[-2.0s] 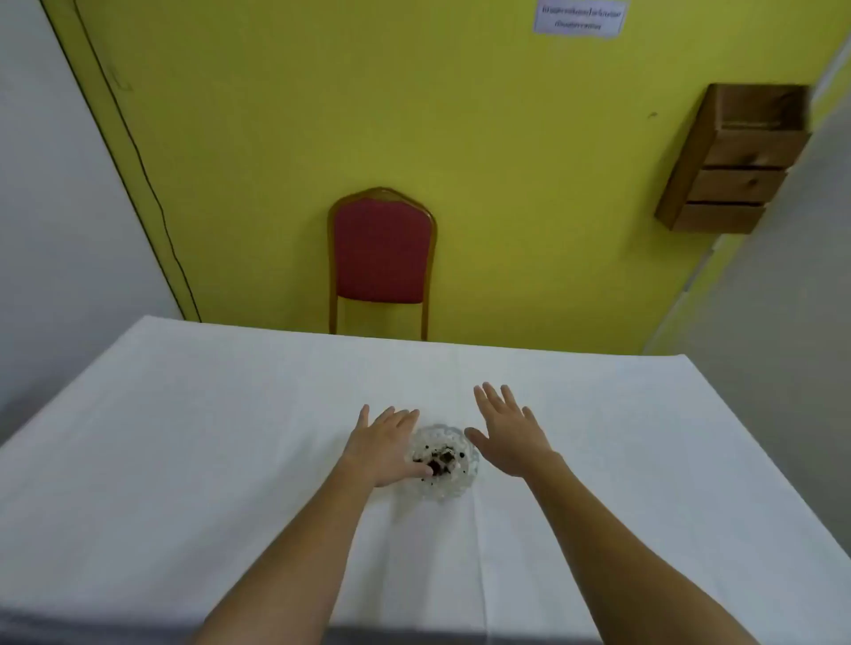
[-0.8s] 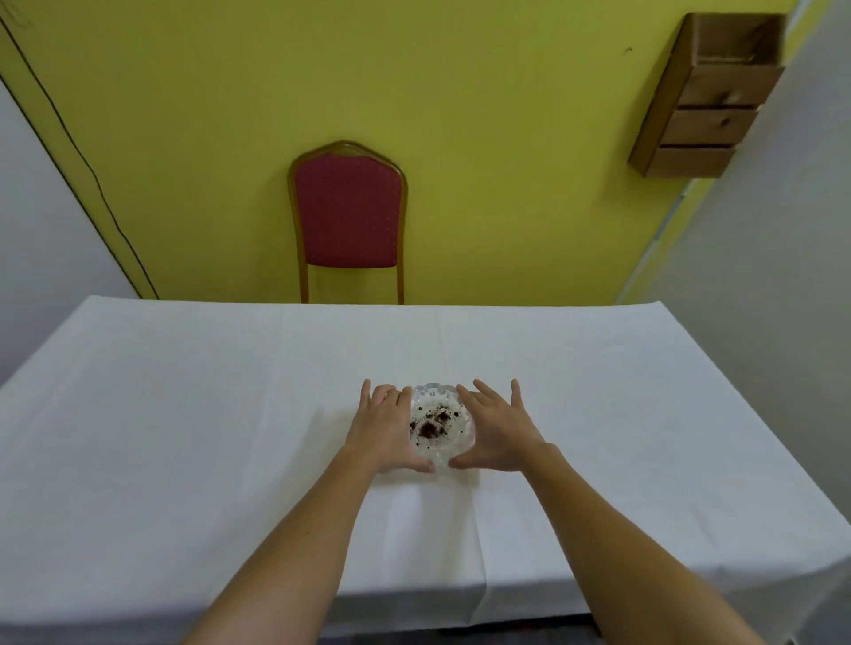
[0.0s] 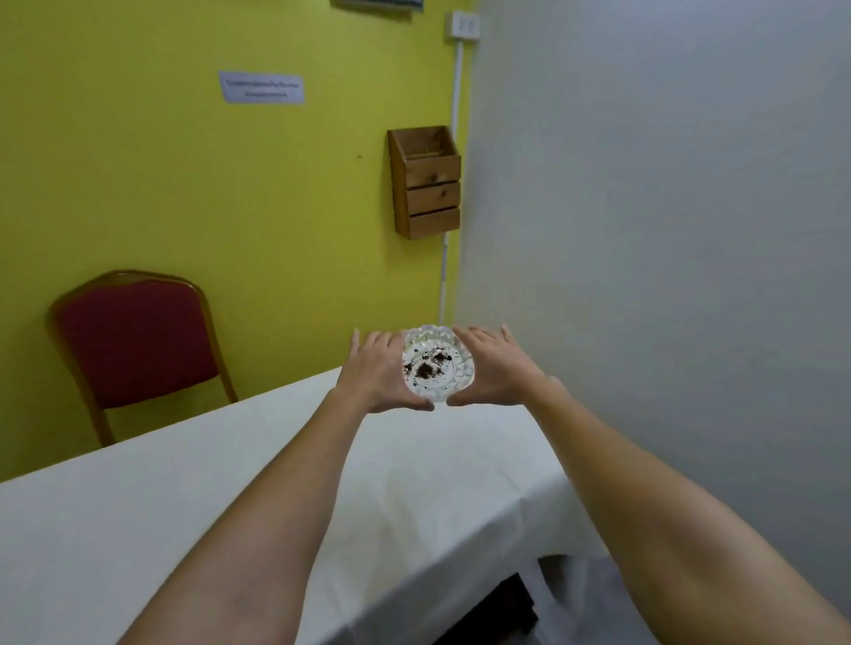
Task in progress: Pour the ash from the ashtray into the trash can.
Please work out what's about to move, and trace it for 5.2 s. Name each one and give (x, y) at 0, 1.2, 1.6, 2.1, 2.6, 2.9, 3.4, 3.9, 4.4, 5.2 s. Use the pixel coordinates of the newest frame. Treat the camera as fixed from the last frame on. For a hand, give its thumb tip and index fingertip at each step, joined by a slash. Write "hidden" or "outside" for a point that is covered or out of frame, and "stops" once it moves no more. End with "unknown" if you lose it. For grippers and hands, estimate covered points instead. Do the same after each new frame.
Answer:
clear glass ashtray: (436, 363) (648, 350) (625, 340) (623, 353) (584, 413) (566, 438) (565, 448) stops
left hand: (438, 406)/(404, 329) (651, 375)/(617, 329) (632, 360)/(597, 325) (634, 372)/(593, 340) (593, 431)/(561, 399) (565, 459)/(538, 434) (546, 485)/(516, 469) (544, 486)/(509, 473) (539, 486)/(509, 472) (522, 486)/(513, 459)
right hand: (444, 399)/(454, 320) (657, 375)/(658, 329) (638, 362)/(633, 323) (628, 340)/(618, 344) (585, 399)/(577, 404) (570, 423)/(561, 421) (565, 437)/(562, 433) (567, 443)/(566, 439) (568, 446)/(562, 435) (573, 454)/(564, 439)

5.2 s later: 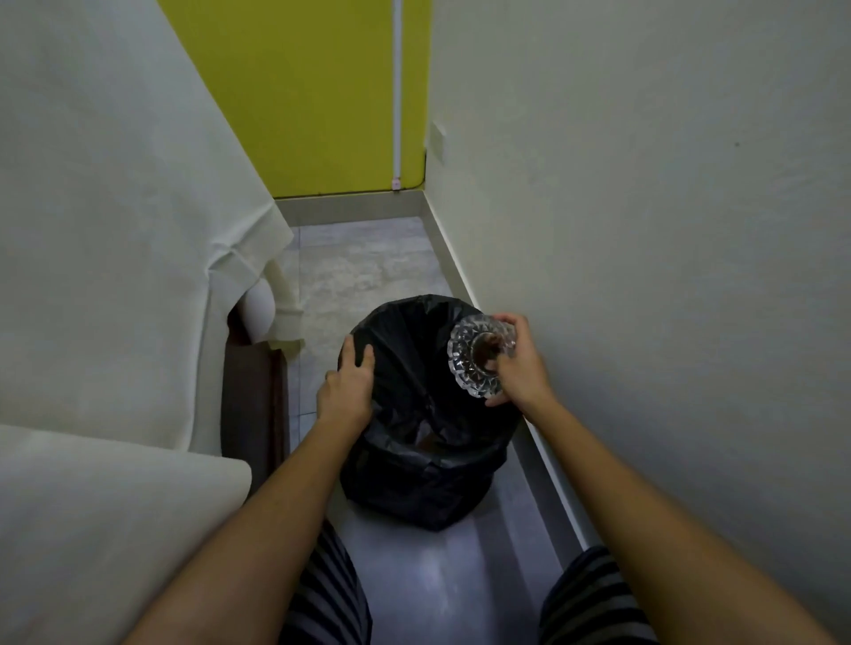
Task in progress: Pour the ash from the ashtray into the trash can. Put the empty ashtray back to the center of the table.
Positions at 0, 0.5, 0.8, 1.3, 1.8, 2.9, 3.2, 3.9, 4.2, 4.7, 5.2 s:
clear glass ashtray: (483, 355) (465, 357) (458, 362) (474, 423) (477, 378) (475, 326) (482, 342) (507, 151) outside hidden hidden
left hand: (356, 397)/(364, 338) (365, 388)/(383, 339) (366, 389)/(379, 344) (364, 379)/(366, 366) (350, 377)/(350, 367) (344, 376)/(345, 375) (391, 367)/(379, 334) (538, 202)/(445, 152) unknown
right hand: (500, 365)/(490, 323) (495, 367)/(461, 332) (478, 387)/(445, 366) (492, 428)/(454, 431) (495, 391)/(459, 397) (507, 338)/(471, 302) (496, 349)/(496, 310) (545, 215)/(537, 107) unknown

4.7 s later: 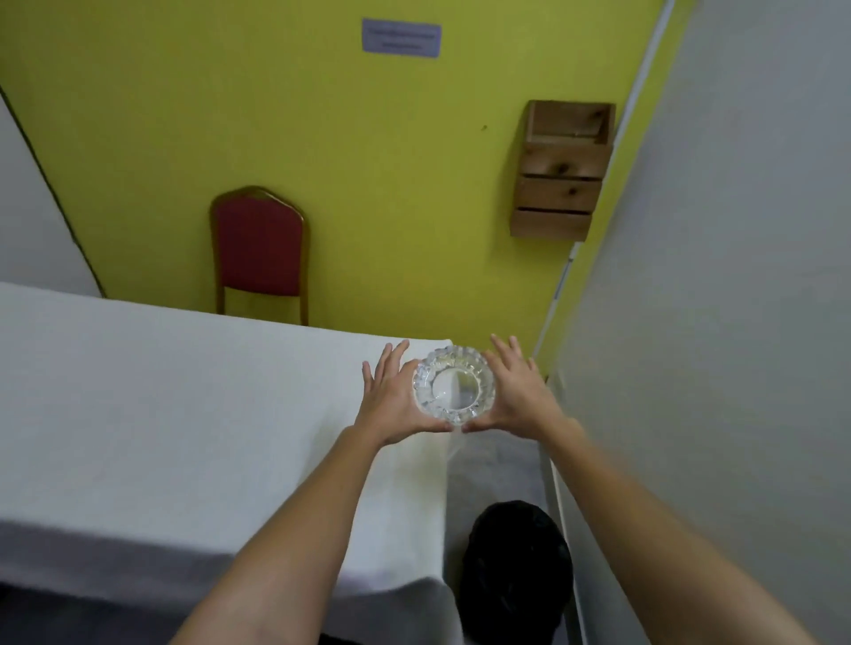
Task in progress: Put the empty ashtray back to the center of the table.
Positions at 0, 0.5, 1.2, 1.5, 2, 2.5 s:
clear glass ashtray: (453, 386) (243, 368) (168, 376) (153, 372) stops
left hand: (454, 424)/(419, 357) (235, 402)/(214, 343) (161, 405)/(148, 360) (137, 398)/(141, 353) (130, 394)/(139, 355) (128, 400)/(140, 359)
right hand: (458, 428)/(484, 344) (238, 407)/(280, 334) (161, 408)/(204, 348) (137, 401)/(193, 348) (127, 397)/(186, 348) (127, 404)/(187, 355)

